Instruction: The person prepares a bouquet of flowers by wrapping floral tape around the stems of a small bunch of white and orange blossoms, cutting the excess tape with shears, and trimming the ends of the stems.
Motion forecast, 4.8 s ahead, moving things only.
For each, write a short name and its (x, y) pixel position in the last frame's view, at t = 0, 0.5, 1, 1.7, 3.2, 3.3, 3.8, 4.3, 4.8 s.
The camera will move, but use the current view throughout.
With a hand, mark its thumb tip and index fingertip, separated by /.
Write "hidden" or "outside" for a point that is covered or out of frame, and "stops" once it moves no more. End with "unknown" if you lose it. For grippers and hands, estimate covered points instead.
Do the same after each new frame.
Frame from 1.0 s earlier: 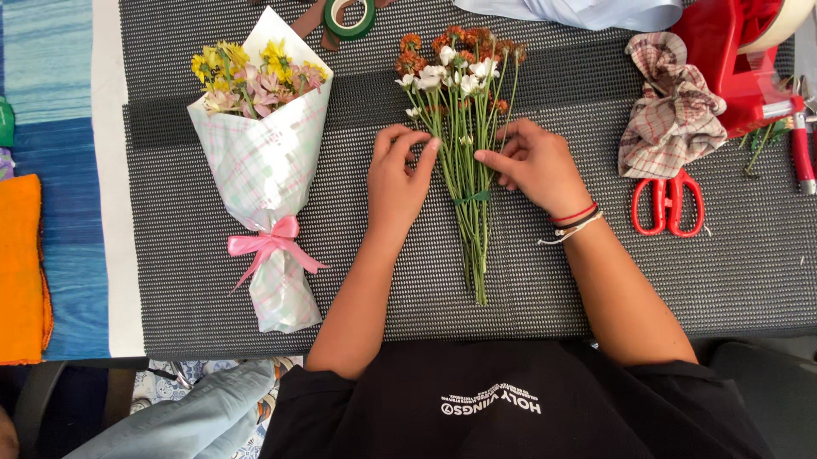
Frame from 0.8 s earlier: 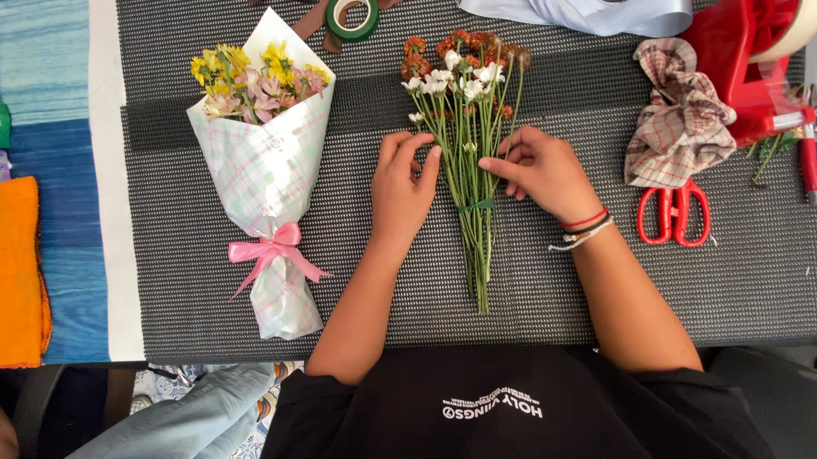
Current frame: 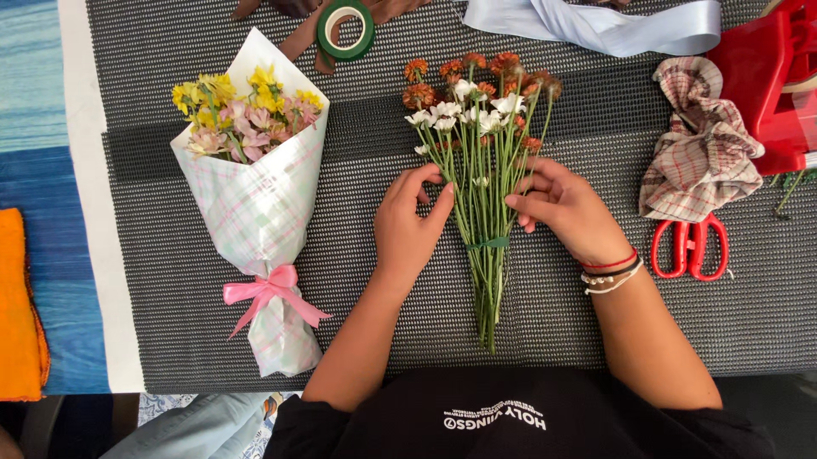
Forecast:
left hand: (449, 186)/(437, 168) (447, 191)/(410, 148) (449, 195)/(434, 173) (466, 191)/(431, 168) (428, 177)/(409, 152) (435, 183)/(411, 150) (444, 193)/(409, 156) (444, 196)/(421, 165) (459, 209)/(421, 162)
right hand: (513, 204)/(514, 163) (513, 199)/(520, 173) (518, 187)/(521, 181) (505, 190)/(534, 163) (509, 195)/(536, 188) (504, 203)/(530, 187) (493, 212)/(536, 176) (503, 217)/(541, 173) (503, 225)/(542, 165)

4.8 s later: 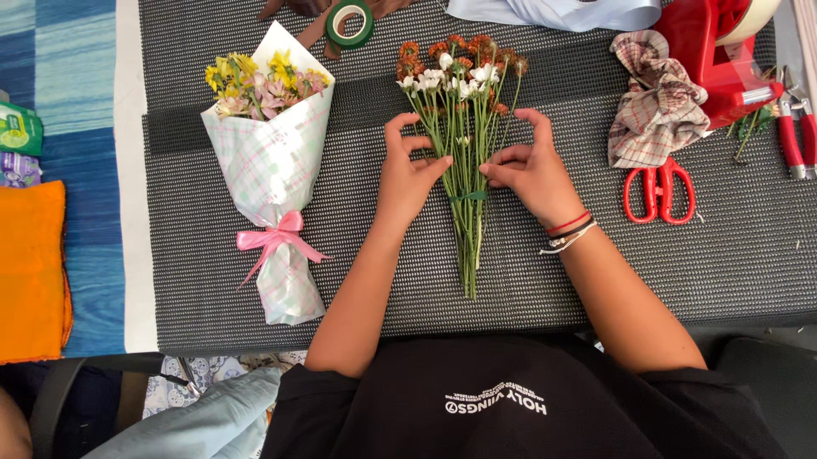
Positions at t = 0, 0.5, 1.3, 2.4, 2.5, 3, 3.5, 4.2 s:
left hand: (447, 158)/(413, 119) (444, 159)/(411, 121) (475, 249)/(456, 198) (449, 192)/(455, 183) (447, 187)/(446, 177) (440, 135)/(426, 133) (431, 122)/(426, 111) (406, 129)/(417, 109)
right hand: (485, 171)/(517, 116) (485, 169)/(524, 112) (491, 205)/(498, 189) (484, 187)/(479, 179) (485, 183)/(483, 172) (484, 152)/(493, 142) (485, 150)/(490, 143) (487, 153)/(491, 150)

